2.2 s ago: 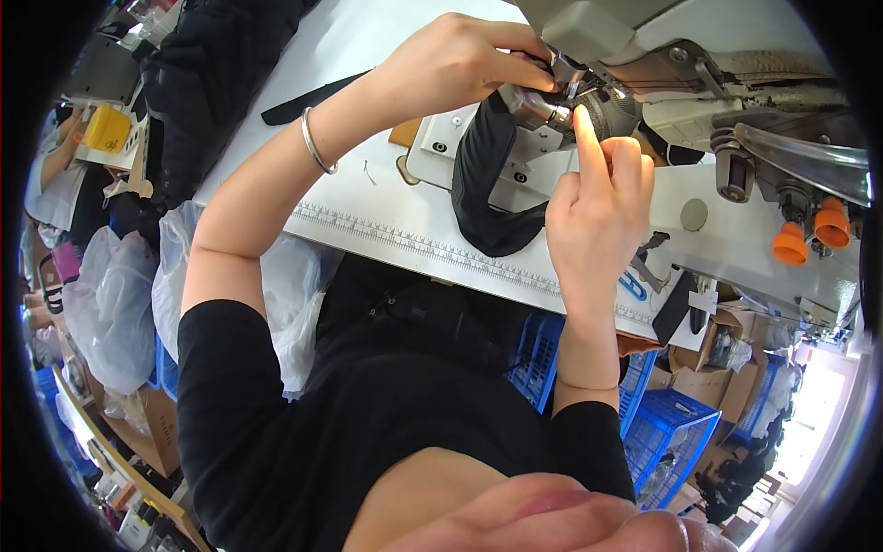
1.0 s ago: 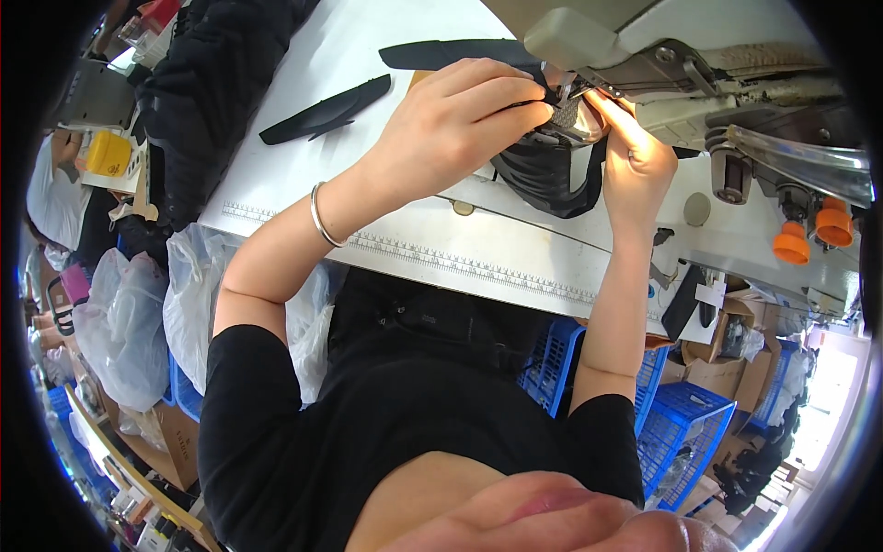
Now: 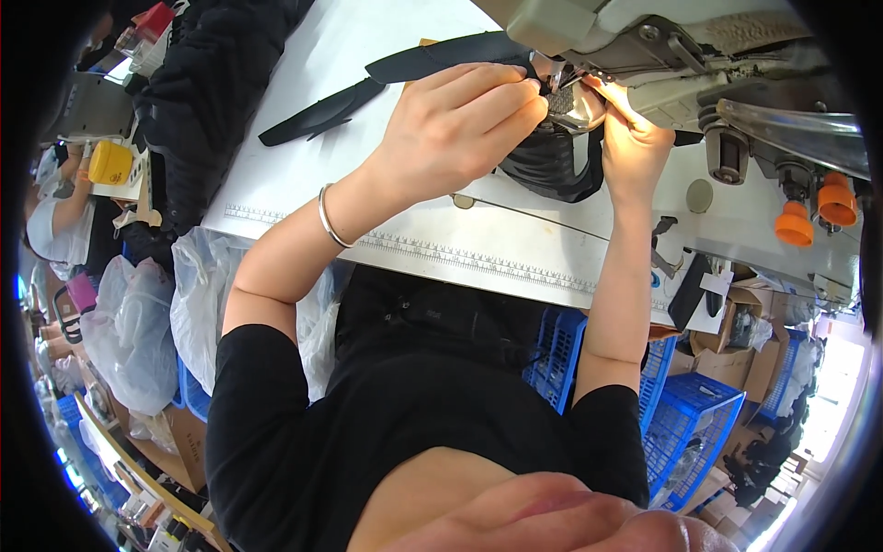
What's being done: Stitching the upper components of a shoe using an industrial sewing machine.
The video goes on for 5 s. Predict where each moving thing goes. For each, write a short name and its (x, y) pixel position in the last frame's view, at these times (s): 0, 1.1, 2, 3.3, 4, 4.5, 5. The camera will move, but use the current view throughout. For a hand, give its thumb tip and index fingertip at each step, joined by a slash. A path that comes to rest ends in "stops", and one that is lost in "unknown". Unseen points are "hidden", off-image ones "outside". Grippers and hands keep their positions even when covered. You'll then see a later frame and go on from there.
black shoe upper with attached trim: (555, 163) (545, 147) (544, 158) (556, 154) (553, 154) (542, 147) (527, 72)
left hand: (506, 117)/(533, 102) (504, 137)/(534, 118) (513, 139)/(543, 116) (529, 149)/(543, 140) (518, 134)/(543, 123) (490, 168)/(530, 115) (525, 141)/(542, 114)
right hand: (604, 101)/(591, 81) (560, 159)/(578, 114) (568, 154)/(581, 109) (565, 170)/(577, 113) (549, 166)/(571, 114) (537, 155)/(574, 109) (537, 149)/(573, 106)

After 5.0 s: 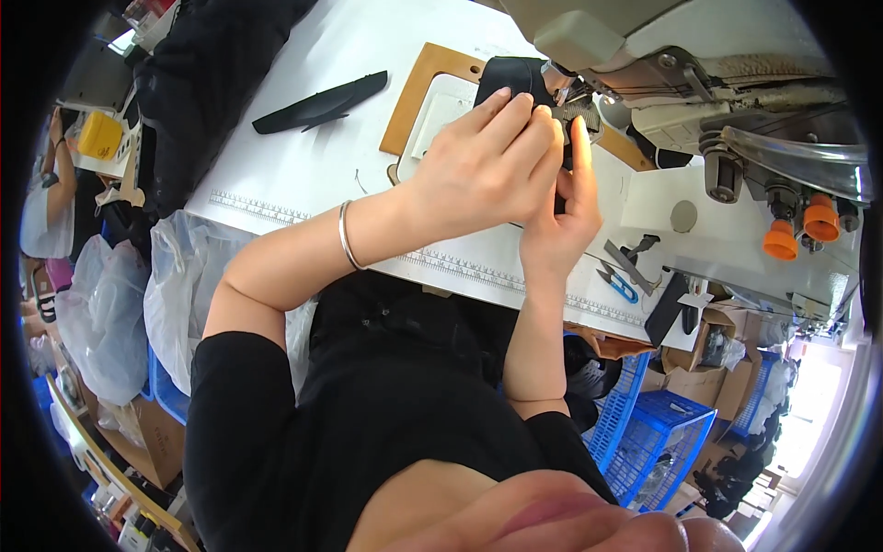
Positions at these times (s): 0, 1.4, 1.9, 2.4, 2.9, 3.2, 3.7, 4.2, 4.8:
black shoe upper with attached trim: (531, 86) (558, 115) (535, 107) (540, 100) (551, 173) (545, 174) (526, 177) (515, 178) (495, 169)
left hand: (523, 152)/(542, 127) (519, 146)/(548, 130) (534, 156)/(543, 135) (525, 149)/(540, 129) (513, 142)/(535, 122) (512, 140)/(537, 118) (516, 122)/(533, 108) (522, 112)/(534, 98) (472, 59)/(479, 47)
right hand: (532, 162)/(571, 123) (527, 161)/(578, 122) (582, 159)/(586, 126) (569, 151)/(570, 124) (566, 151)/(566, 124) (565, 155)/(567, 127) (561, 150)/(563, 124) (563, 141)/(567, 116) (559, 153)/(565, 127)

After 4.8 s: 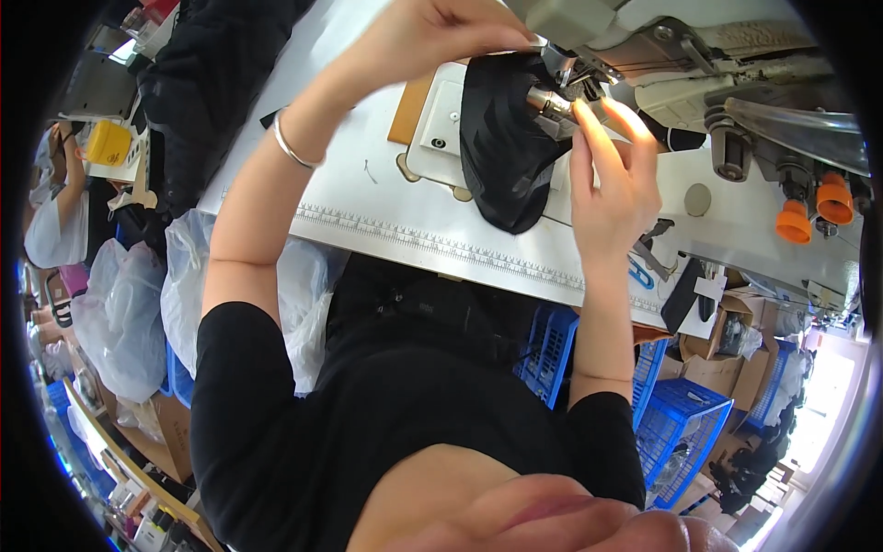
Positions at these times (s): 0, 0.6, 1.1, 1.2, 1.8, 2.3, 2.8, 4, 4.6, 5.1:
black shoe upper with attached trim: (505, 155) (557, 145) (546, 146) (546, 146) (561, 147) (550, 127) (549, 102) (545, 102) (532, 78) (549, 88)
left hand: (476, 45)/(483, 33) (502, 109)/(539, 92) (499, 106)/(531, 90) (501, 107)/(531, 90) (509, 104)/(537, 94) (490, 103)/(531, 82) (557, 164)/(558, 117) (575, 160)/(566, 124) (563, 156)/(566, 119) (543, 149)/(562, 124)
right hand: (569, 136)/(573, 110) (577, 138)/(576, 112) (564, 141)/(565, 115) (564, 141)/(565, 116) (580, 137)/(577, 109) (557, 157)/(572, 124) (602, 136)/(596, 109) (605, 123)/(601, 98) (625, 149)/(621, 117) (614, 151)/(615, 105)

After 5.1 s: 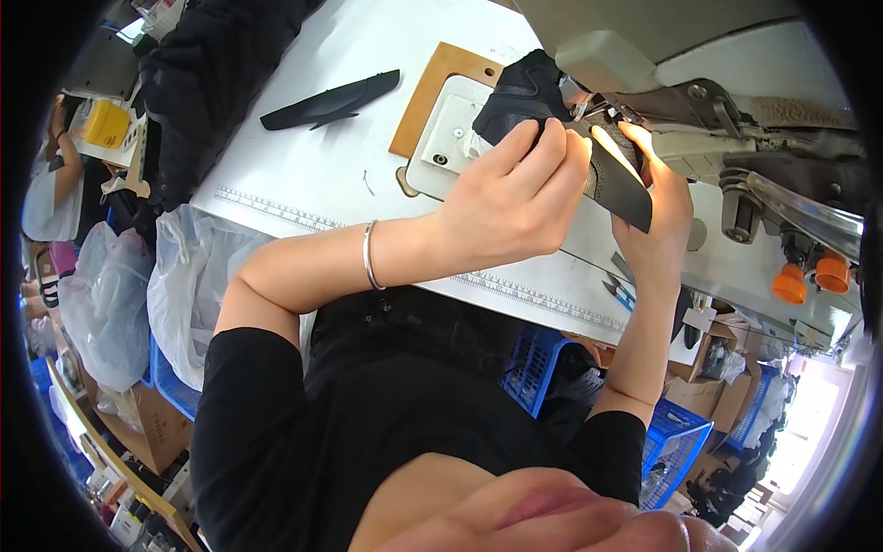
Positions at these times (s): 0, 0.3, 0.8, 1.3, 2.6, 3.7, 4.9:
black shoe upper with attached trim: (559, 113) (565, 119) (580, 148) (566, 180) (553, 188) (566, 181) (584, 161)
left hand: (547, 176)/(570, 154) (548, 165)/(566, 143) (536, 157)/(563, 133) (536, 154)/(565, 134) (535, 140)/(553, 129) (514, 144)/(540, 133) (518, 120)/(546, 113)
right hand: (617, 181)/(623, 136) (608, 194)/(613, 155) (581, 205)/(591, 151) (563, 195)/(578, 147) (540, 237)/(577, 192) (561, 221)/(589, 178) (554, 192)/(596, 152)

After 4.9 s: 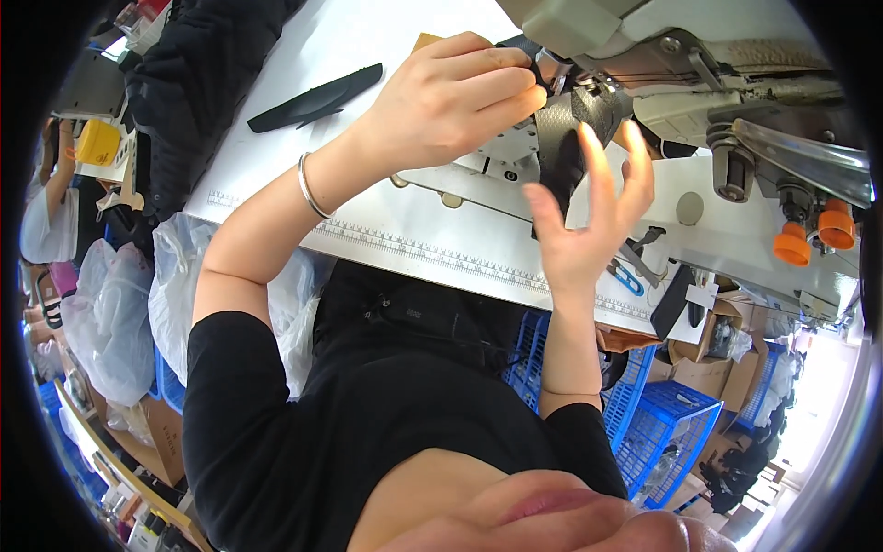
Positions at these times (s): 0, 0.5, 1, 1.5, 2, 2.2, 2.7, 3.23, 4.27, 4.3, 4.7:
black shoe upper with attached trim: (568, 138) (562, 112) (561, 116) (561, 102) (482, 25) (329, 58) (272, 167) (142, 216) (146, 173) (143, 129) hidden
long black trim strip: (316, 101) (316, 101) (316, 101) (316, 101) (316, 101) (316, 101) (316, 101) (316, 101) (316, 101) (316, 101) (331, 85)
left hand: (498, 102)/(525, 92) (502, 112)/(526, 100) (511, 113)/(537, 103) (491, 113)/(505, 87) (467, 26)/(484, 23) (363, 86)/(350, 51) (318, 177)/(323, 141) (156, 301)/(149, 261) (165, 161)/(144, 159) (183, 143)/(171, 131) (338, 78)/(337, 65)
right hand: (541, 172)/(581, 128) (572, 169)/(562, 122) (592, 154)/(579, 103) (604, 135)/(585, 85) (585, 153)/(574, 105) (486, 203)/(473, 162) (324, 68)/(338, 97) (205, 140)/(199, 134) (529, 342)/(527, 331) (578, 351)/(576, 342) (577, 340)/(586, 326)

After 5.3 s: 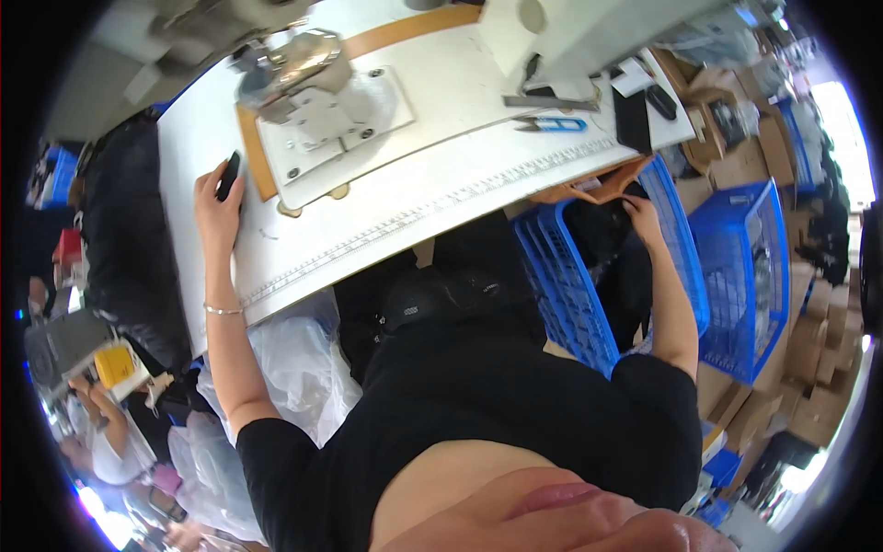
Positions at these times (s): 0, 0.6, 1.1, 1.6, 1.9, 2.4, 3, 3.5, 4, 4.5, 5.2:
long black trim strip: (228, 179) (241, 160) (209, 208) (202, 207) (200, 204) (191, 192) (198, 190) (200, 197) (200, 186) (200, 197) (232, 217)
black shoe upper: (604, 228) (416, 105) (359, 84) (357, 82) (355, 84) (354, 79) (358, 73) (358, 75) (351, 63) stops
left hand: (235, 179)/(224, 163) (266, 156)/(245, 126) (286, 151)/(285, 107) (287, 148)/(285, 104) (284, 146)/(283, 102) (277, 125)/(281, 90) (284, 118)/(283, 86) (285, 114)/(283, 85) (287, 108)/(278, 92) (289, 111)/(280, 89) (298, 95)/(290, 85)
right hand: (623, 204)/(619, 196) (457, 97)/(420, 72) (362, 114)/(329, 100) (363, 113)/(328, 99) (362, 113)/(329, 99) (363, 103)/(328, 91) (370, 93)/(332, 84) (373, 92)/(333, 83) (352, 107)/(325, 96) (357, 104)/(328, 96) (370, 71)/(337, 64)

